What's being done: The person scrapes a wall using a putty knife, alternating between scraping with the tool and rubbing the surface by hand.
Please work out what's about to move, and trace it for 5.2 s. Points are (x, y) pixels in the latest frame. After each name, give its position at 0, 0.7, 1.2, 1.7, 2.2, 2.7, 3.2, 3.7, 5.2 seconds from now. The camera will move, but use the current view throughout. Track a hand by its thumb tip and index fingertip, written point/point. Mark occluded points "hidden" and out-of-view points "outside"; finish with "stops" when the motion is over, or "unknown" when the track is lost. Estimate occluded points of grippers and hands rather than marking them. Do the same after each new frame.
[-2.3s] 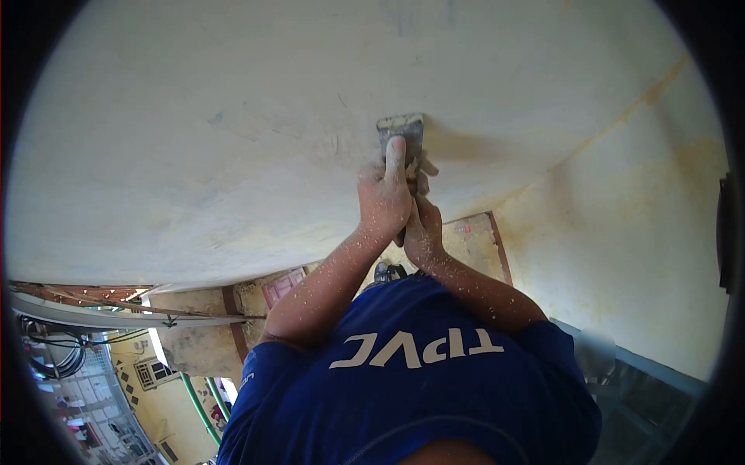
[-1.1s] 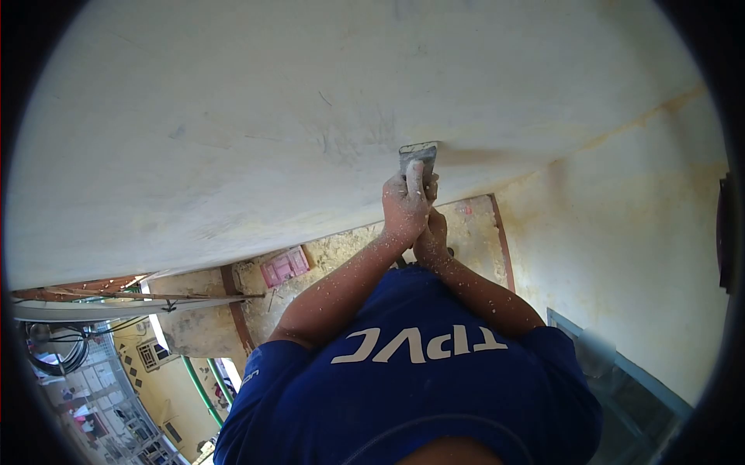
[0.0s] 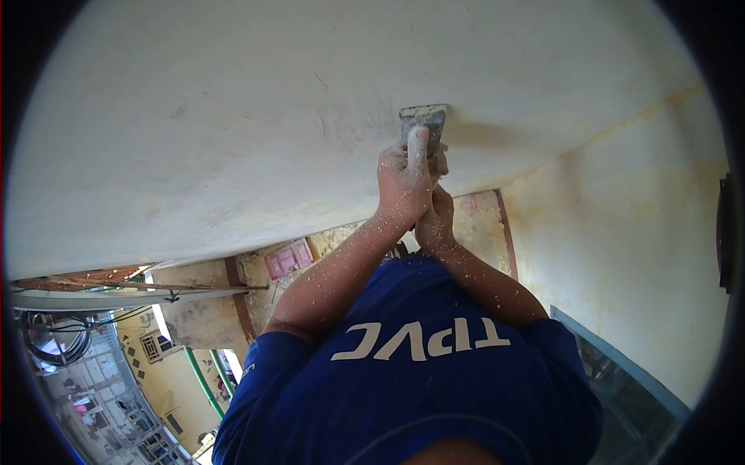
left hand: (419, 133)/(439, 158) (421, 143)/(438, 168) (427, 141)/(443, 167) (434, 142)/(447, 168) (436, 137)/(449, 165) (433, 144)/(451, 168) (424, 136)/(445, 159) (419, 136)/(440, 160) (434, 133)/(449, 162)
right hand: (420, 184)/(407, 200) (422, 190)/(411, 202) (426, 190)/(414, 207) (430, 190)/(417, 203) (431, 187)/(421, 204) (432, 190)/(422, 204) (426, 188)/(415, 200) stops

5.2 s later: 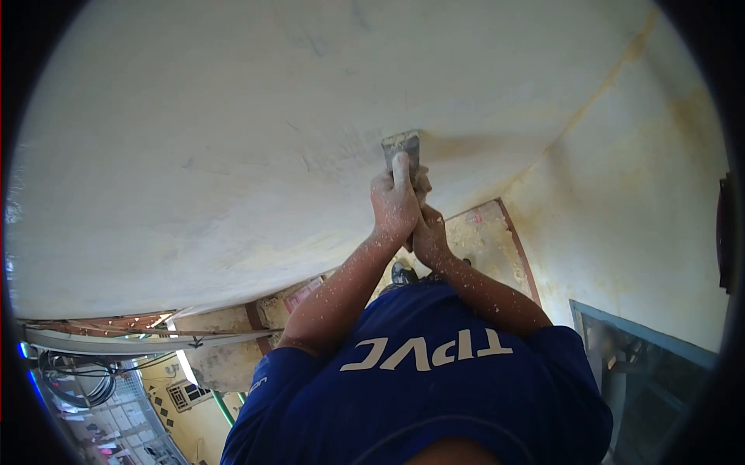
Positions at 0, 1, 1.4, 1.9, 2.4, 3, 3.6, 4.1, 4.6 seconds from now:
metal putty knife with dark handle: (409, 172) (411, 167) (414, 174) (419, 176) (418, 176) (413, 174) (444, 239) (459, 224) (491, 218)
left hand: (400, 150)/(421, 174) (403, 145)/(424, 167) (408, 154)/(429, 178) (412, 153)/(431, 176) (412, 151)/(431, 172) (405, 147)/(427, 168) (411, 212)/(409, 208) (407, 206)/(375, 189) (447, 238)/(456, 224)
right hand: (411, 199)/(401, 220) (412, 193)/(402, 214) (414, 202)/(407, 224) (419, 199)/(409, 220) (417, 198)/(408, 217) (413, 193)/(404, 211) (453, 251)/(449, 250) (465, 240)/(458, 239) (490, 234)/(485, 230)

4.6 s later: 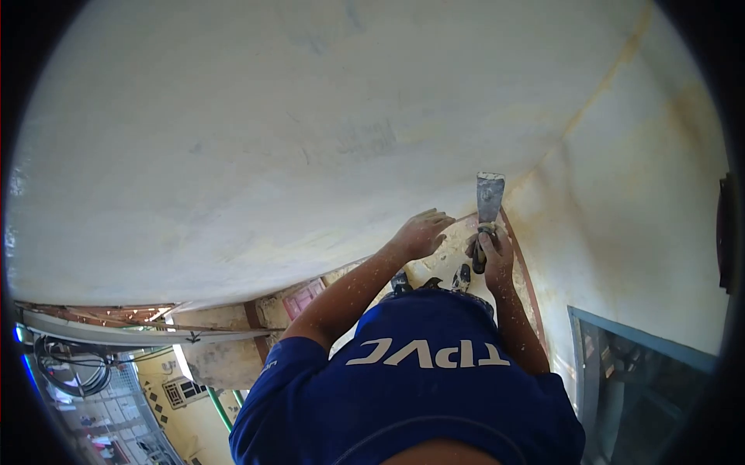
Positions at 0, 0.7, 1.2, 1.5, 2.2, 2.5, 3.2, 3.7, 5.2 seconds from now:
metal putty knife with dark handle: (487, 216) (434, 204) (430, 191) (426, 194) (421, 193) (418, 197) (416, 190) (415, 197) (434, 186)
left hand: (443, 237)/(453, 223) (434, 199)/(454, 182) (438, 183)/(444, 172) (435, 185)/(437, 178) (426, 179)/(432, 169) (420, 186)/(427, 174) (418, 180)/(428, 166) (419, 185)/(426, 174) (438, 173)/(444, 161)
right hand: (485, 232)/(480, 229) (437, 217)/(429, 223) (431, 204)/(427, 218) (428, 205)/(422, 220) (423, 199)/(415, 213) (420, 202)/(414, 218) (417, 199)/(408, 213) (418, 204)/(408, 217) (433, 197)/(423, 207)

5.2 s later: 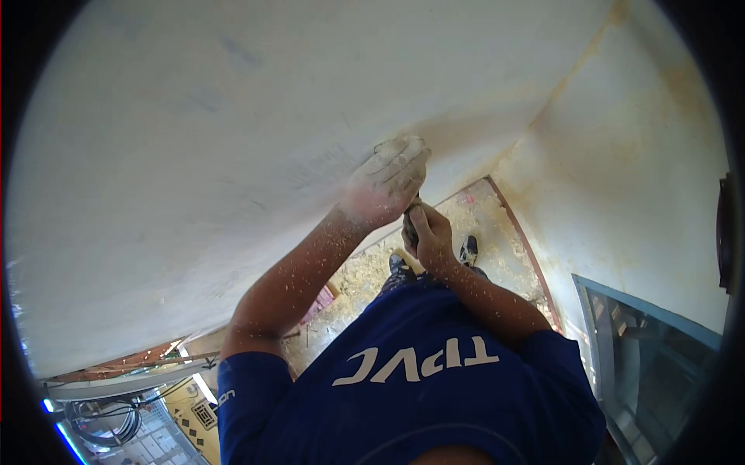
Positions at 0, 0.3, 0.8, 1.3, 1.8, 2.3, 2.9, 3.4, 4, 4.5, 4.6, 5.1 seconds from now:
metal putty knife with dark handle: (412, 198) (406, 199) (416, 193) (408, 202) (402, 185) (391, 206) (393, 183) (372, 214) (378, 211) (380, 198) (383, 203) (397, 210)
left hand: (415, 184)/(419, 171) (411, 183)/(416, 172) (420, 176)/(426, 165) (414, 187)/(419, 170) (405, 179)/(411, 163) (396, 187)/(400, 174) (395, 176)/(406, 147) (374, 195)/(385, 175) (375, 190)/(385, 170) (378, 191)/(390, 164) (380, 190)/(391, 166) (397, 198)/(407, 178)
right hand: (413, 209)/(404, 221) (409, 211)/(398, 221) (418, 202)/(405, 214) (411, 209)/(398, 216) (406, 200)/(393, 208) (393, 213)/(390, 218) (395, 197)/(388, 207) (373, 229)/(378, 242) (382, 222)/(381, 236) (383, 214)/(383, 232) (386, 216)/(387, 233) (400, 223)/(397, 239)

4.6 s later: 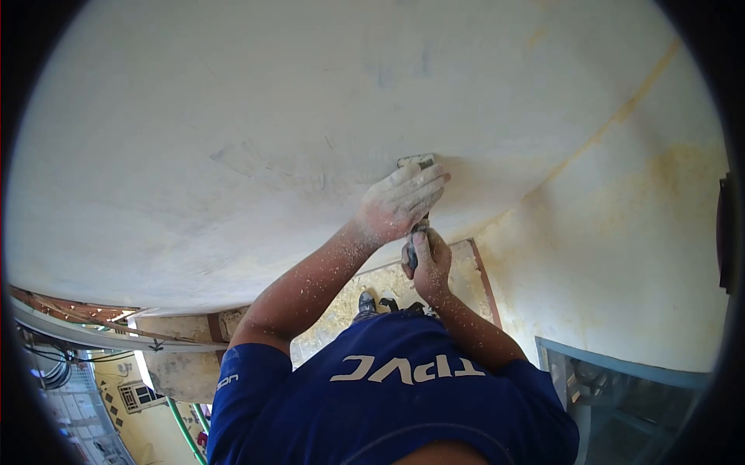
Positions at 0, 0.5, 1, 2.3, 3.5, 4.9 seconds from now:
metal putty knife with dark handle: (420, 216) (423, 228) (433, 204) (436, 217) (473, 197) (441, 221)
left hand: (424, 204)/(439, 187) (426, 218)/(441, 203) (435, 197)/(453, 179) (452, 200)/(461, 188) (452, 178)/(470, 155) (437, 224)/(429, 201)
right hand: (417, 229)/(411, 245) (421, 240)/(414, 254) (431, 219)/(419, 229) (432, 229)/(425, 244) (472, 216)/(463, 225) (443, 236)/(434, 236)

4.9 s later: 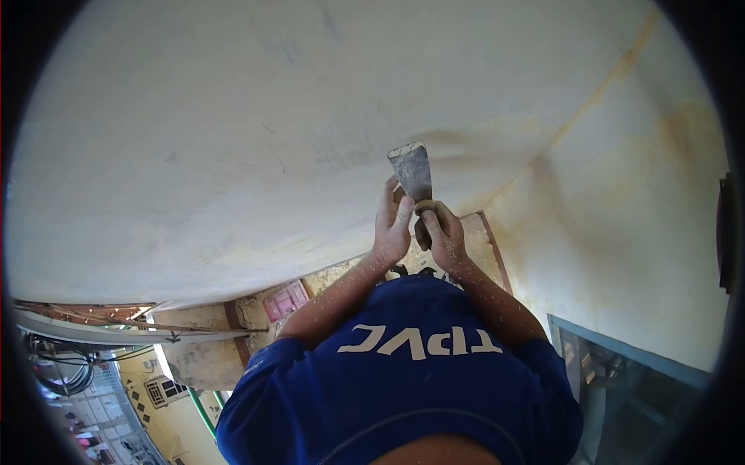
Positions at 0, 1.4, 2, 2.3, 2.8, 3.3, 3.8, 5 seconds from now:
metal putty knife with dark handle: (420, 195) (412, 158) (434, 202) (439, 190) (436, 180) (436, 184) (436, 177) (453, 162)
left hand: (412, 199)/(406, 174) (399, 149)/(423, 168) (432, 177)/(432, 168) (435, 202)/(458, 182) (442, 170)/(454, 159) (441, 171)/(451, 163) (445, 165)/(452, 156) (459, 155)/(468, 147)
right hand: (425, 211)/(416, 211) (412, 187)/(404, 191) (437, 216)/(425, 219) (438, 208)/(427, 210) (437, 196)/(421, 196) (436, 200)/(422, 196) (435, 191)/(422, 188) (451, 186)/(436, 187)

